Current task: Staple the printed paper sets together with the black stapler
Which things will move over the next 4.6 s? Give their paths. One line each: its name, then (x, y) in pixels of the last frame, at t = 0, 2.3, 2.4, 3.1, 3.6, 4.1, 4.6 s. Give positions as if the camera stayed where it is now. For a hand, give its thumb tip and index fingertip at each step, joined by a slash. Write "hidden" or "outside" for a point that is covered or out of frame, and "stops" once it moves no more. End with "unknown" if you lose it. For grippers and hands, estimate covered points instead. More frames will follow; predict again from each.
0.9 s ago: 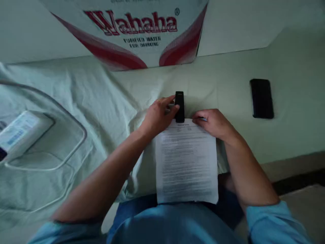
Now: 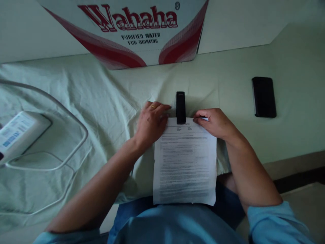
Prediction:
stack of printed paper sheets: (185, 161) (181, 161) (180, 151) (193, 132) (208, 136) (194, 133) (191, 133)
left hand: (166, 113)/(172, 109) (162, 145)/(164, 153) (159, 138)/(161, 140) (155, 110)/(168, 114) (153, 112)/(168, 111) (154, 112)/(172, 112) (156, 118)/(172, 119)

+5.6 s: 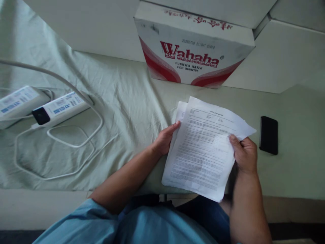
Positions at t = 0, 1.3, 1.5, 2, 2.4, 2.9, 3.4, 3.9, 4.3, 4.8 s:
stack of printed paper sheets: (202, 149) (205, 148) (202, 148) (199, 150) (199, 148) (199, 158) (192, 171) (191, 175) (191, 183) (192, 174)
left hand: (180, 123)/(190, 127) (180, 121)/(187, 126) (179, 120)/(187, 127) (183, 124)/(188, 129) (183, 125)/(186, 130) (179, 123)/(183, 128) (190, 132)/(185, 139) (188, 133)/(190, 128) (185, 135)/(186, 136) (182, 129)/(184, 131)
right hand: (229, 136)/(229, 131) (237, 134)/(236, 134) (232, 135)/(230, 138) (227, 137)/(226, 142) (230, 133)/(237, 127) (224, 137)/(222, 139) (217, 138)/(214, 129) (214, 139)/(211, 143) (211, 144)/(211, 152) (213, 138)/(209, 139)

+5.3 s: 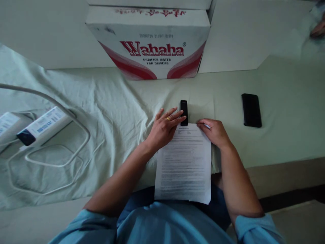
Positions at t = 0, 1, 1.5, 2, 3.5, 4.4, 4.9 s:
stack of printed paper sheets: (184, 163) (188, 164) (180, 147) (185, 134) (187, 136) stops
black stapler: (184, 113) (185, 107) stops
left hand: (177, 124)/(187, 119) (162, 119)/(167, 110) (170, 123)/(169, 125) (157, 114)/(171, 117) (156, 114)/(170, 119) (155, 114)/(168, 116) (153, 113)/(168, 116)
right hand: (198, 124)/(194, 127) (199, 129)/(199, 131) (209, 115)/(211, 111) (205, 118)/(207, 121) (207, 118)/(207, 120) stops

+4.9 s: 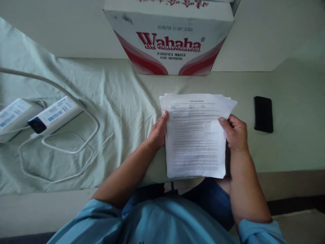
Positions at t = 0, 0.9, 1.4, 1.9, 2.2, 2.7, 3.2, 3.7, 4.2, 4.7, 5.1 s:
stack of printed paper sheets: (196, 136) (197, 135) (196, 136) (196, 136) (196, 137) (200, 125) (196, 118) (200, 151) (192, 162) stops
black stapler: (198, 106) (198, 106) (198, 106) (198, 106) (198, 106) (198, 106) (198, 106) (198, 106) (198, 106) (198, 106) (198, 115)
left hand: (164, 110)/(178, 114) (162, 111)/(177, 114) (169, 113)/(180, 114) (172, 114)/(180, 118) (172, 115)/(180, 120) (180, 119)/(184, 122) (176, 116)/(180, 123) (182, 131)/(182, 138) (178, 130)/(174, 139) (176, 127)/(173, 134) (176, 128)/(192, 118)
right hand: (218, 118)/(217, 119) (225, 117)/(226, 118) (222, 117)/(223, 118) (222, 116)/(223, 118) (227, 115)/(228, 109) (222, 116)/(220, 115) (214, 120)/(210, 119) (218, 127)/(212, 130) (215, 130)/(212, 133) (214, 129)/(212, 131) (215, 127)/(212, 129)

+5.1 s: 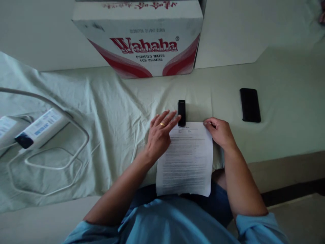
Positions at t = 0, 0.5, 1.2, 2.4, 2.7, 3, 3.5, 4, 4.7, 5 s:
stack of printed paper sheets: (185, 159) (188, 160) (187, 140) (199, 142) (189, 141) (188, 140) (186, 140) (185, 140) (184, 141) (183, 141)
left hand: (164, 128)/(179, 117) (166, 130)/(179, 119) (172, 128)/(170, 138) (156, 116)/(167, 116) (153, 114)/(168, 116) (157, 117)/(169, 120) (158, 118)/(168, 121) (156, 116)/(167, 120) (153, 116)/(166, 119) (156, 117)/(167, 119)
right hand: (204, 123)/(202, 126) (200, 126)/(200, 130) (219, 108)/(217, 109) (218, 110)/(218, 110) (209, 114)/(209, 115) (207, 115)/(207, 114) (206, 116)/(205, 115) (207, 114)/(208, 116) (204, 115)/(205, 118) (203, 116)/(205, 117)

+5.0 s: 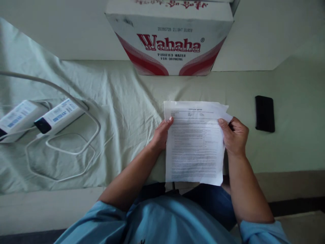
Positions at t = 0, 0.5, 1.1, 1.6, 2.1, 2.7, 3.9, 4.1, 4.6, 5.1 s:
stack of printed paper sheets: (195, 142) (194, 142) (194, 142) (194, 143) (194, 143) (194, 143) (195, 147) (196, 151) (194, 155) (192, 165)
left hand: (171, 116)/(180, 119) (172, 117)/(180, 119) (172, 117)/(180, 119) (172, 118)/(179, 123) (173, 118)/(178, 123) (173, 118)/(178, 124) (172, 117)/(178, 122) (173, 115)/(175, 125) (178, 116)/(179, 118) (179, 127)/(181, 129)
right hand: (219, 120)/(218, 122) (218, 120)/(219, 120) (222, 116)/(222, 120) (223, 112)/(225, 112) (222, 113)/(223, 116) (226, 112)/(224, 118) (220, 116)/(220, 121) (218, 119)/(218, 124) (217, 124)/(219, 132) (215, 138)/(223, 146)

